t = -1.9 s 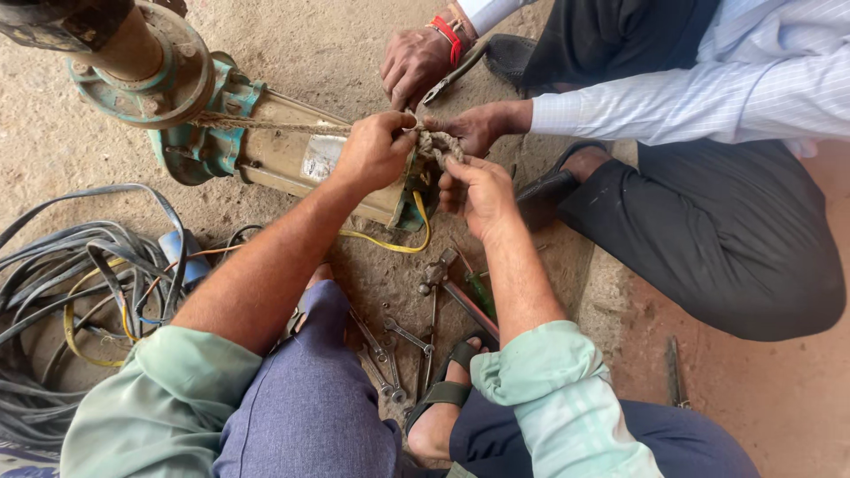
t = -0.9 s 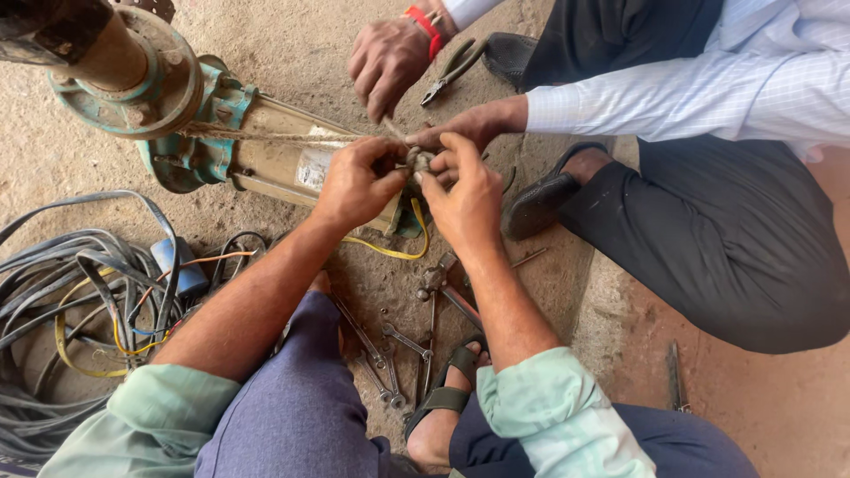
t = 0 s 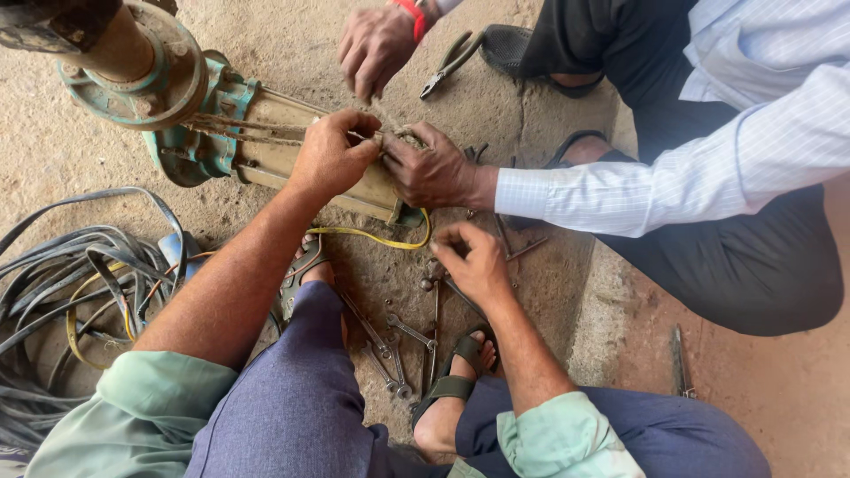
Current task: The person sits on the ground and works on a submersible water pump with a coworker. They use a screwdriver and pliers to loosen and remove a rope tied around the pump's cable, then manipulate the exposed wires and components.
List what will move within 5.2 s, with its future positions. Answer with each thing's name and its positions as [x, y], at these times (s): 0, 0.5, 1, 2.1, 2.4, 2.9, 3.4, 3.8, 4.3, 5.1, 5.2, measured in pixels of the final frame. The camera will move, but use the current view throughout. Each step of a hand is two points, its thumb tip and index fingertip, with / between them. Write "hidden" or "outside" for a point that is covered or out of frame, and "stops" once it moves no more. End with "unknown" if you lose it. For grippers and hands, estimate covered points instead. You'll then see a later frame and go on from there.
knotted beige rope: [388, 135] [387, 136] [397, 147] stops
flat yellow pump cable: [396, 244] [396, 244] [396, 244] [396, 244] [396, 244] [376, 248] [382, 254] [383, 266] [386, 294] stops
left hand: [371, 142]/[372, 126] [367, 151]/[382, 112] [373, 167]/[378, 135] [366, 181]/[365, 152] [325, 235]/[321, 207] [263, 244]/[263, 229] [322, 276]/[319, 252] [316, 341]/[320, 303] [364, 308]/[360, 288] [352, 302]/[347, 290] [350, 311]/[345, 300]
right hand: [436, 248]/[439, 239] [428, 277]/[430, 264] [477, 290]/[478, 286] [474, 300]/[474, 300] [469, 294]/[478, 293] [441, 303]/[448, 295] [441, 281]/[444, 276] [403, 263]/[431, 223] [405, 258]/[398, 253] [423, 296]/[426, 285] [447, 292]/[450, 283]

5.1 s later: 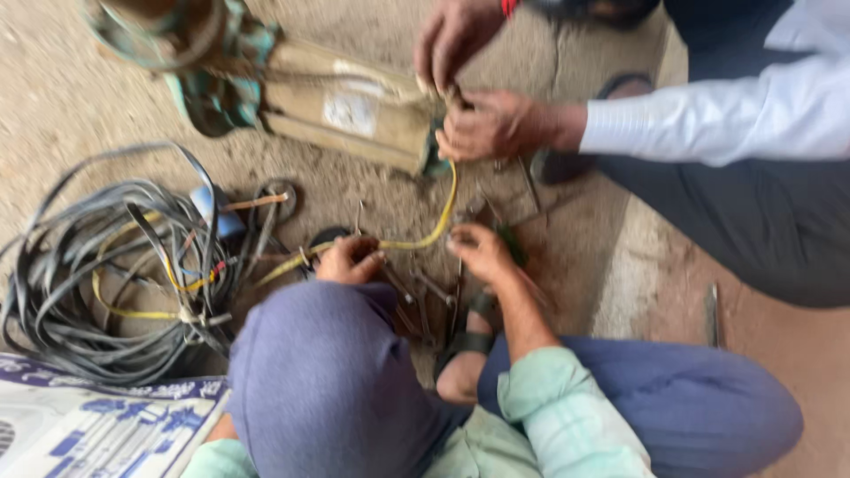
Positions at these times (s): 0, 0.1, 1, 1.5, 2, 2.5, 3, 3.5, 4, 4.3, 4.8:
needle-nose pliers with black and yellow handles: [504, 145] [504, 145] [504, 145] [504, 145] [504, 145] [504, 145] [506, 182] [490, 176] [493, 118] [478, 96] [463, 96]
left hand: [383, 251]/[377, 240] [381, 261]/[375, 251] [400, 148]/[407, 76] [405, 154]/[408, 75] [395, 160]/[408, 80] [393, 152]/[424, 64] [444, 135]/[430, 55] [432, 131]/[429, 117] [439, 126]/[426, 75] [441, 124]/[430, 69] [432, 113]/[424, 60]
right hand: [452, 249]/[455, 238] [477, 245]/[479, 237] [479, 276]/[488, 259] [472, 274]/[484, 262] [466, 268]/[481, 256] [519, 144]/[510, 123] [486, 177]/[499, 178] [479, 191]/[479, 169] [509, 139]/[500, 125] [503, 106]/[503, 108] [498, 88]/[481, 84]

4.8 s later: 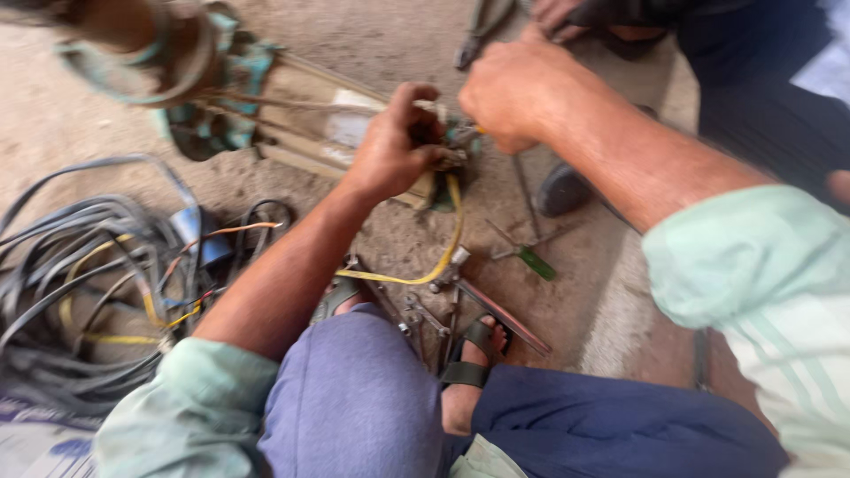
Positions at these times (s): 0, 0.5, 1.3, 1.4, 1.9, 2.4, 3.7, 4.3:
knotted beige rope: [441, 138] [453, 131] [460, 133] [460, 133] [458, 131] [455, 132] [446, 130] [434, 110]
needle-nose pliers with black and yellow handles: [473, 133] [486, 171] [487, 169] [485, 174] [489, 165] [489, 173] [486, 166] [463, 164]
left hand: [441, 152]/[435, 97] [444, 129]/[444, 100] [452, 120]/[456, 98] [452, 119]/[455, 95] [444, 131]/[448, 88] [444, 138]/[450, 119] [437, 146]/[446, 125] [444, 151]/[455, 143]
right hand: [513, 136]/[495, 128] [498, 200]/[495, 173] [493, 188]/[495, 182] [486, 192]/[495, 185] [473, 170]/[487, 173] [475, 180]/[492, 171] [473, 182]/[486, 193] [446, 171]/[462, 189]

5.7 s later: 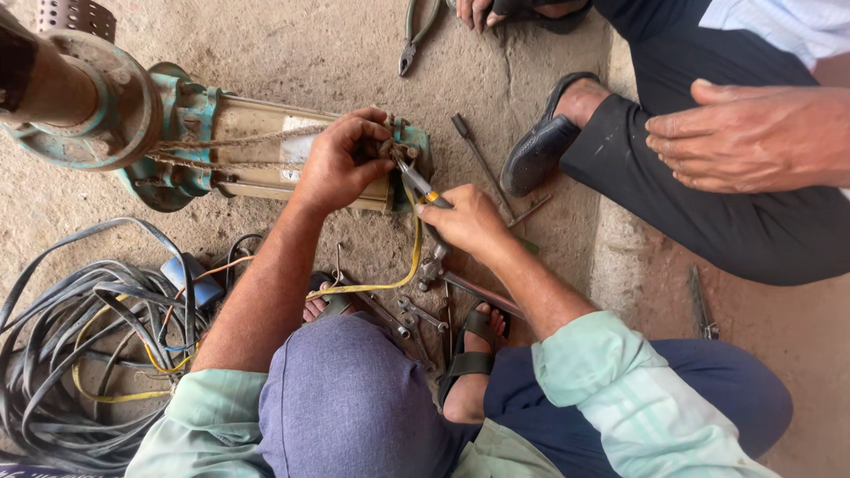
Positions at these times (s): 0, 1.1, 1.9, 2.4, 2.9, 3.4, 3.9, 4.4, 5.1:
knotted beige rope: [388, 143] [383, 138] [381, 147] [377, 144] [376, 150] [375, 149] [386, 138] [388, 134] [401, 130]
needle-nose pliers with black and yellow handles: [432, 197] [417, 171] [421, 191] [421, 191] [423, 187] [461, 235] [463, 240] stops
left hand: [390, 167]/[384, 139] [383, 164]/[376, 146] [367, 169]/[369, 138] [361, 167]/[356, 116] [364, 171]/[348, 115] [370, 176]/[355, 125] [369, 144]/[368, 125] [362, 135]/[352, 118] [374, 114]/[369, 107]
right hand: [426, 216]/[442, 219] [419, 196]/[417, 197] [399, 199]/[424, 187] [397, 197]/[425, 172] [398, 194]/[430, 189] [444, 244]/[458, 231] [426, 194]/[446, 174] [401, 157]/[413, 137] [420, 146]/[423, 154]

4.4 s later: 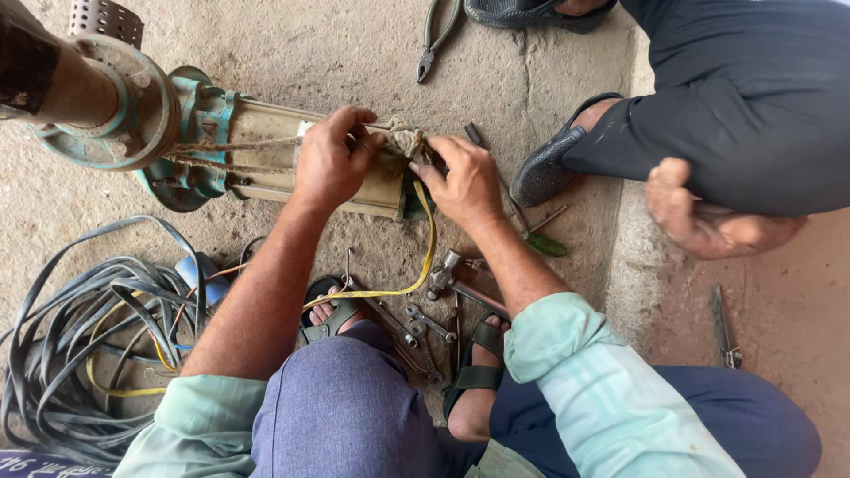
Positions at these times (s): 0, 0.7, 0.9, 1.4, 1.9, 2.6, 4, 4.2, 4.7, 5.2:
knotted beige rope: [404, 141] [418, 137] [416, 131] [409, 132] [411, 124] [413, 132] [416, 145] stops
left hand: [378, 141]/[368, 124] [390, 121]/[385, 113] [368, 108]/[371, 107] [404, 149]/[394, 141] [436, 134]/[402, 133] [392, 149]/[375, 140] [393, 187]/[389, 178] [381, 164]/[368, 163] [358, 293]/[342, 273] outside
right hand: [416, 165]/[429, 145] [436, 154]/[439, 162] [462, 202]/[456, 183] [448, 207]/[445, 185] [446, 196]/[445, 177] [442, 165]/[440, 152] [455, 200]/[457, 192] [468, 264]/[475, 259] [501, 242]/[505, 241] [426, 241]/[430, 234]

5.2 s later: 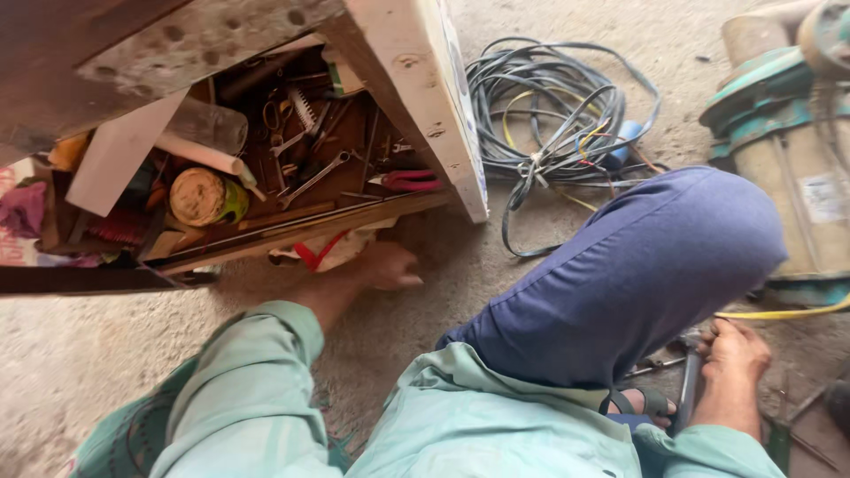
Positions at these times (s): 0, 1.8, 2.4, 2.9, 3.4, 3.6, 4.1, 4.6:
knotted beige rope: outside outside outside outside [846, 258] [829, 264] [821, 264] [843, 243]
long red and black saw blade with handle: hidden [608, 130] outside outside [753, 260] [746, 263] [751, 248] [751, 208]
left hand: [417, 286]/[408, 273] [623, 173]/[579, 125] outside [844, 285]/[825, 299] [759, 240]/[735, 260] [749, 246]/[721, 261] [744, 241]/[713, 251] [758, 213]/[732, 236]
right hand: [716, 314]/[724, 316] [812, 364]/[716, 302] outside outside [723, 331]/[698, 328] [718, 334]/[716, 326] [717, 298]/[720, 292] [700, 289]/[669, 301]

